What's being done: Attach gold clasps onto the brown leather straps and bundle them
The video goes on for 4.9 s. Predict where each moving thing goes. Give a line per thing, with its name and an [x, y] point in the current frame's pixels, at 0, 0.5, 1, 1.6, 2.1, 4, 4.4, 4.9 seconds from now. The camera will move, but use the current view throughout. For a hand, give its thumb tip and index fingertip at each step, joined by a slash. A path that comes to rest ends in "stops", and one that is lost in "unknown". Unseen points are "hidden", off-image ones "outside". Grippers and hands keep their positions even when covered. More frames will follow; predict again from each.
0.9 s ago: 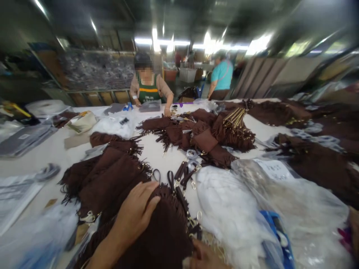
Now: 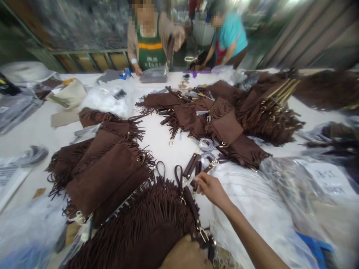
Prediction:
stack of brown fringed pouches: [143, 235] [143, 235] [143, 235] [143, 235] [143, 235] [143, 235] [143, 235] [124, 268]
brown leather strap with gold clasp: [194, 183] [194, 178] [238, 250] hidden hidden hidden hidden hidden
left hand: outside [181, 208]/[172, 184] [200, 231]/[202, 242] outside outside outside outside outside
right hand: [195, 178]/[195, 185] [200, 169]/[200, 170] [233, 227]/[240, 199] outside outside unknown

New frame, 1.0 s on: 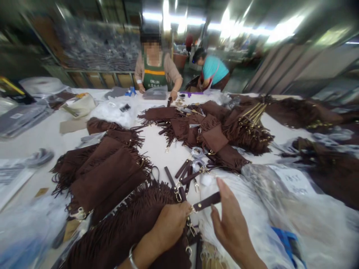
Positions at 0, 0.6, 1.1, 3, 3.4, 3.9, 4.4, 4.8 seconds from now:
stack of brown fringed pouches: [132, 232] [132, 232] [132, 232] [132, 232] [132, 232] [121, 255] [121, 258] [119, 262]
brown leather strap with gold clasp: [205, 203] outside outside hidden outside outside outside hidden
left hand: [187, 211]/[189, 220] [194, 250]/[197, 255] [196, 260]/[201, 259] outside outside outside outside outside
right hand: [210, 205]/[214, 183] [204, 254]/[199, 240] [206, 264]/[200, 266] unknown

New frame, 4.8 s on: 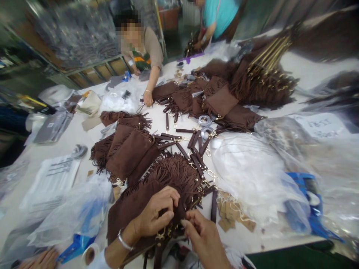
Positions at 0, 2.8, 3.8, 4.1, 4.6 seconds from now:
brown leather strap with gold clasp: hidden [200, 161] [195, 213] [202, 229] [201, 222]
left hand: [174, 215]/[172, 218] [178, 202]/[180, 203] stops
right hand: [184, 221]/[183, 225] [203, 154]/[201, 154] [189, 208]/[186, 210] [188, 210]/[189, 211] [190, 201]/[188, 210]

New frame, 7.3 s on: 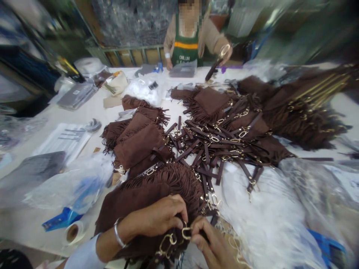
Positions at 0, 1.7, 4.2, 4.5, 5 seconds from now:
stack of brown fringed pouches: [149, 208] [147, 206] [149, 200] stops
brown leather strap with gold clasp: [199, 235] [178, 244] hidden hidden hidden
left hand: [186, 223]/[188, 225] [167, 199]/[163, 219] unknown

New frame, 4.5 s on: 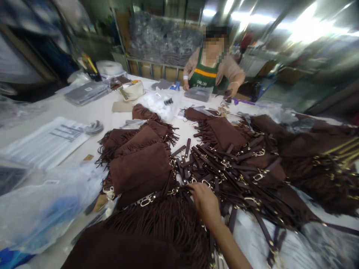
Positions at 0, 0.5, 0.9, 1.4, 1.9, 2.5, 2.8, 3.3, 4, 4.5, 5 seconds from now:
stack of brown fringed pouches: [140, 243] [140, 243] [140, 243] [140, 243] [140, 243] [140, 243] [140, 243] [140, 243] [128, 260] [127, 258] [130, 252]
brown leather strap with gold clasp: hidden [200, 206] [227, 227] outside outside outside outside outside outside hidden hidden
right hand: [195, 193]/[190, 189] [200, 197]/[196, 199] [230, 224]/[221, 220] outside outside outside outside outside outside outside [224, 255]/[220, 247]

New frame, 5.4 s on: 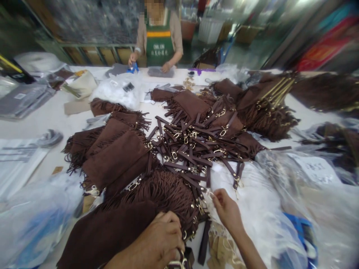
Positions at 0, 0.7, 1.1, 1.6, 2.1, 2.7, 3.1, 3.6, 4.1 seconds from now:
brown leather strap with gold clasp: hidden [180, 170] [185, 176] [200, 266] outside [210, 265] [212, 259] [213, 258] [224, 256]
left hand: [184, 258]/[187, 257] [185, 256]/[183, 251] [182, 256]/[183, 251] [180, 254]/[184, 258] [182, 253]/[182, 257] [181, 251]/[182, 256] [180, 250]/[181, 254] [180, 249]/[181, 254] [185, 260]/[187, 247]
right hand: [215, 196]/[216, 199] [189, 180]/[184, 174] [187, 178]/[187, 180] [196, 238]/[189, 240] [197, 264]/[191, 262] [197, 261]/[188, 256] [196, 259]/[185, 257] [196, 258]/[185, 254] [200, 248]/[190, 244]

